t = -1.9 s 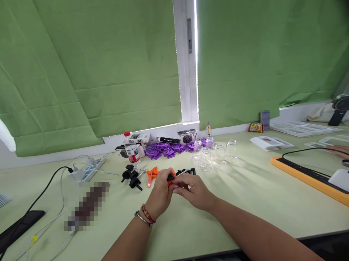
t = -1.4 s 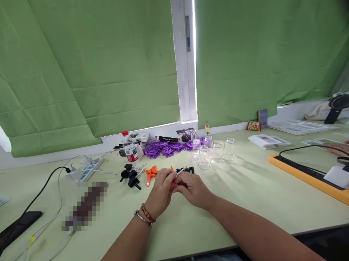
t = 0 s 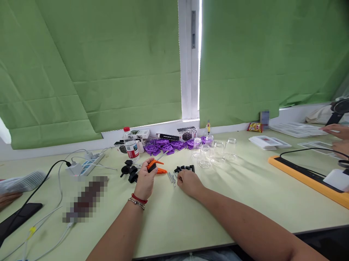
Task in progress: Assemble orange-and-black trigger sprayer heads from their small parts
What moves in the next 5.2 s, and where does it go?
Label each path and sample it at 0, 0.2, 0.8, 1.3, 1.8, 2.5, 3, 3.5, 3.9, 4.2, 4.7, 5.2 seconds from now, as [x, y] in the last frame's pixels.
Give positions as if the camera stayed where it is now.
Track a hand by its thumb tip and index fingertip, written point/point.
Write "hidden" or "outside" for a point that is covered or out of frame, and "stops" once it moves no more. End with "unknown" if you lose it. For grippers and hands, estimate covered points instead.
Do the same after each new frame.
black sprayer head with orange trigger: [152, 167] [153, 167] [169, 177] [171, 180] [172, 181] [162, 168] [169, 169] [168, 174] [164, 173] [159, 170] [159, 171] [161, 173]
small metal spring: hidden [176, 169] [180, 173] [180, 173] [175, 176] [170, 181] [175, 178] [176, 178] [174, 177] [166, 173] [167, 173] [166, 176]
black plastic tube: hidden hidden hidden hidden hidden hidden hidden hidden hidden [193, 171] [193, 167] [176, 177]
left hand: [158, 167]/[154, 158] [159, 167]/[156, 159] [174, 181]/[178, 169] [174, 183]/[180, 173] [179, 185]/[184, 174] [162, 166]/[161, 159] [169, 169]/[172, 165] [174, 172]/[172, 174] [169, 167]/[168, 173] [160, 163]/[159, 171] [160, 163]/[159, 173] [161, 165]/[162, 173]
right hand: [181, 180]/[180, 183] [182, 175]/[181, 178] [183, 173]/[184, 177] [182, 173]/[184, 177] [180, 176]/[178, 180] [170, 186]/[168, 176] [174, 180]/[175, 183] [175, 181]/[174, 182] [177, 179]/[179, 181] [192, 166]/[193, 167] [196, 171]/[198, 172] [183, 179]/[181, 179]

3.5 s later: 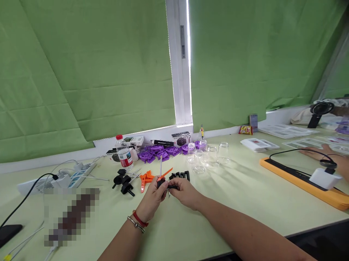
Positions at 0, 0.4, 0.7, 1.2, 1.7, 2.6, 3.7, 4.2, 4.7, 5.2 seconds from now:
black sprayer head with orange trigger: [161, 183] [157, 181] [153, 179] [153, 180] [155, 181] [156, 183] [157, 173] [156, 175] [161, 176] [156, 175]
small metal spring: [170, 186] [168, 185] [160, 181] [161, 182] [160, 185] hidden hidden hidden hidden hidden
black plastic tube: hidden hidden [188, 178] [188, 174] [171, 185] [173, 187] [167, 183] [174, 197] [174, 196] [169, 190]
left hand: [168, 180]/[166, 183] [162, 175]/[162, 181] [154, 171]/[153, 180] [153, 171]/[153, 182] [155, 174]/[156, 182] [165, 188]/[160, 180] [162, 181]/[155, 168] [167, 184]/[156, 166] [180, 207]/[160, 167] [172, 193]/[156, 166]
right hand: [169, 190]/[168, 191] [171, 188]/[173, 189] [187, 172]/[187, 174] [191, 177]/[193, 178] [177, 187]/[175, 187] [176, 189]/[173, 193] [168, 186]/[169, 189] [168, 188]/[170, 196] [168, 186]/[166, 194] [167, 186]/[164, 194]

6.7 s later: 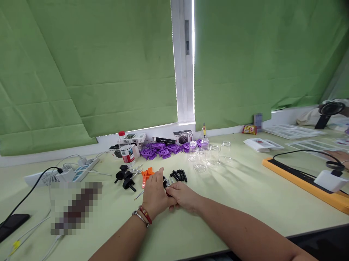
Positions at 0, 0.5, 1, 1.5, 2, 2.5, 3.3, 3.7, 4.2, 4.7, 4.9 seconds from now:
black sprayer head with orange trigger: [165, 183] [154, 177] [161, 183] [162, 185] [161, 192] stops
black plastic tube: hidden [159, 186] [164, 193] [165, 195] [163, 199] [162, 198] hidden hidden hidden hidden hidden
left hand: [170, 197]/[163, 169] [167, 189]/[155, 166] [172, 201]/[163, 172] [174, 203]/[165, 174] [170, 210]/[167, 183] [169, 210]/[167, 185] [167, 211]/[167, 187] [167, 212]/[167, 188] stops
right hand: [165, 190]/[168, 199] [181, 177]/[178, 177] [174, 182]/[173, 182] [174, 180]/[173, 183] [173, 182]/[172, 183] [173, 183]/[173, 183] [165, 196]/[166, 198] stops

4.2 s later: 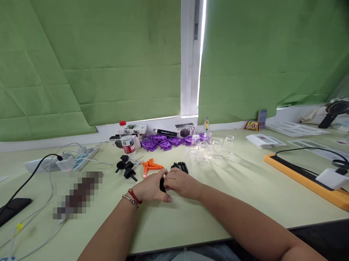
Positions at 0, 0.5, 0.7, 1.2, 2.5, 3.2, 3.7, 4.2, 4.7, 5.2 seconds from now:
black sprayer head with orange trigger: [162, 184] [163, 184] [162, 183] [162, 184] [164, 183] [151, 170] [137, 166] [158, 174] [171, 185] [172, 186]
black plastic tube: hidden hidden hidden hidden hidden [155, 172] [141, 164] [160, 175] hidden hidden
left hand: [169, 201]/[170, 181] [169, 201]/[170, 180] [169, 201]/[170, 181] [169, 200]/[169, 181] [169, 200]/[170, 181] [156, 177]/[157, 163] [129, 169]/[141, 154] [164, 187]/[165, 166] [179, 200]/[178, 177] [180, 203]/[178, 181]
right hand: [167, 187]/[167, 190] [166, 188]/[167, 189] [166, 188]/[166, 189] [165, 188]/[167, 189] [165, 188]/[168, 187] [145, 223]/[132, 216] [138, 220]/[122, 218] unknown

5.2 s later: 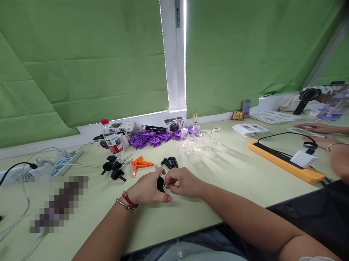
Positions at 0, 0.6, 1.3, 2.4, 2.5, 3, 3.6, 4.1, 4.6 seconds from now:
right hand: [172, 187]/[169, 187] [168, 187]/[166, 191] [165, 187]/[166, 192] [162, 190]/[164, 190] [162, 190]/[165, 190] [165, 192]/[165, 190] [166, 194]/[168, 190] [166, 195]/[166, 189] [168, 195]/[170, 195]

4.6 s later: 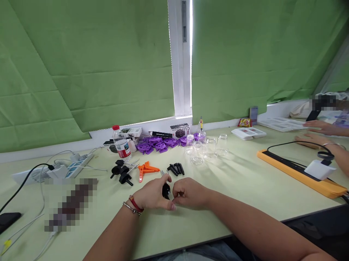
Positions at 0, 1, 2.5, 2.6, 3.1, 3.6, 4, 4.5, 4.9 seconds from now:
black sprayer head with orange trigger: [166, 189] [166, 178] [166, 155] stops
black plastic tube: [167, 196] [170, 187] [174, 158] [173, 158] [177, 159] [177, 159] hidden hidden hidden
black sprayer head with metal nozzle: hidden hidden hidden hidden [125, 171] [129, 167] [153, 173] stops
orange plastic trigger: hidden hidden [141, 173] [141, 173] [141, 171] [150, 154] [175, 160] stops
left hand: [175, 210]/[171, 184] [175, 198]/[170, 166] [123, 166]/[115, 161] [116, 167]/[110, 161] [131, 172]/[124, 175] [136, 165]/[133, 164] [161, 173]/[159, 168] [159, 173]/[158, 169] [161, 175]/[161, 169]
right hand: [175, 201]/[177, 202] [170, 194]/[178, 197] [183, 161]/[180, 162] [182, 161]/[178, 161] [137, 185]/[137, 180] [154, 163]/[151, 162] [181, 170]/[179, 162] stops

